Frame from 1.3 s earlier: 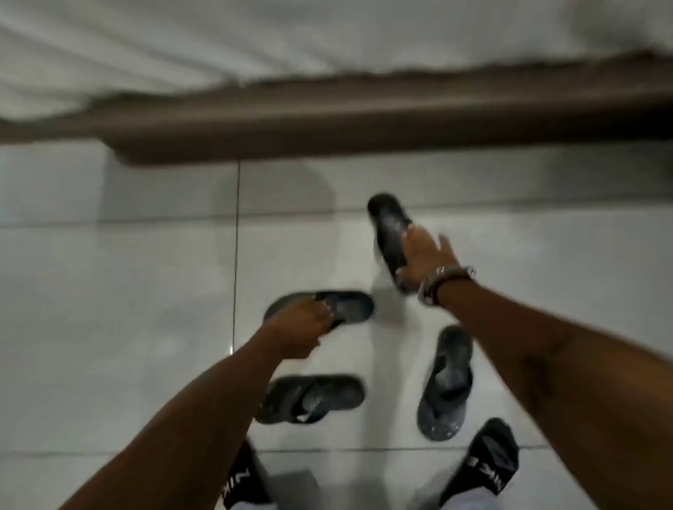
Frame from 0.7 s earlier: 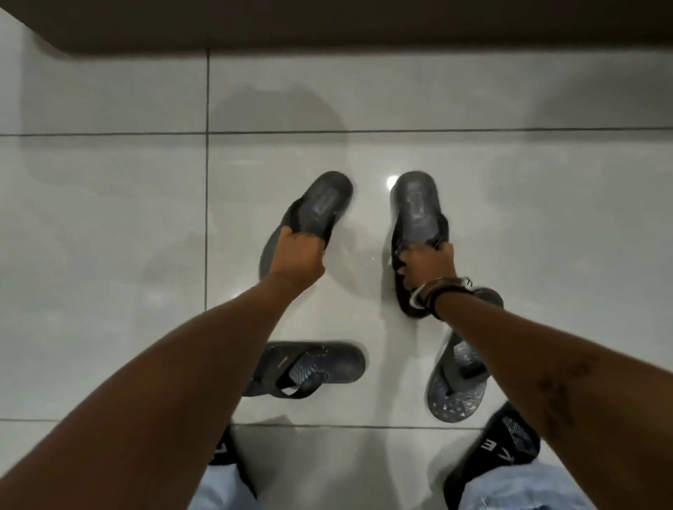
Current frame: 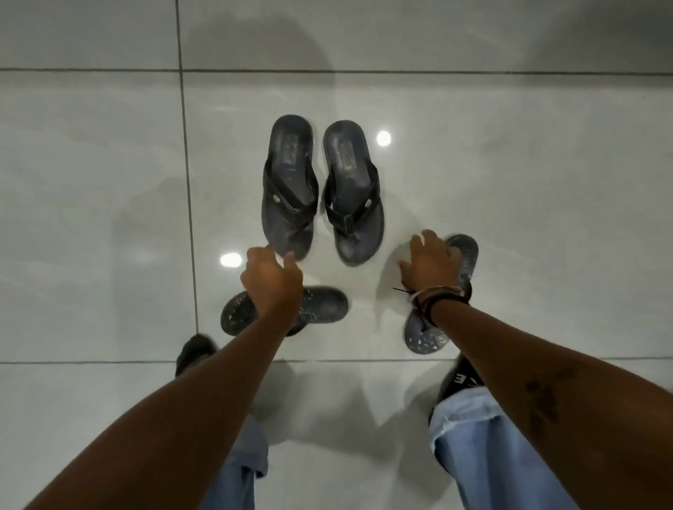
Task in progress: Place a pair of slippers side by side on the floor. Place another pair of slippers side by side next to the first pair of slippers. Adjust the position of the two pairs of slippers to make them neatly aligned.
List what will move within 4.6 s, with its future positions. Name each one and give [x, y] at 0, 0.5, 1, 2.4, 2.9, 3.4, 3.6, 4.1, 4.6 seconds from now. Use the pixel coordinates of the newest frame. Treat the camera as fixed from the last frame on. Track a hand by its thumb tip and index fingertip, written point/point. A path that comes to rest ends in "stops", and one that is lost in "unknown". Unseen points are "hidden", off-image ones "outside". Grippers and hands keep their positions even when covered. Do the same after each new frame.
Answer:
black flip-flop with metal strap badge: [289, 187] [289, 187] [289, 187] [290, 186] [200, 173] [140, 142] [142, 144] [154, 140] [187, 150]
black flip-flop with metal strap badge: [352, 192] [352, 192] [352, 192] [356, 195] [258, 171] [199, 148] [205, 150] [215, 149] [229, 150]
black patterned flip-flop with white specks: [285, 309] [284, 308] [412, 293] [437, 232] [437, 232] [437, 232] [437, 232] [437, 232] [445, 231]
black patterned flip-flop with white specks: [442, 294] [469, 288] [500, 281] [504, 223] [504, 223] [504, 223] [504, 223] [504, 223] [503, 238]
left hand: [290, 254]/[278, 253] [273, 339]/[275, 333] [433, 294]/[424, 304] [330, 209]/[327, 210] [226, 168]/[223, 171] [169, 144]/[161, 141] [175, 143]/[163, 142] [197, 123]/[176, 136] [375, 183]/[341, 160]

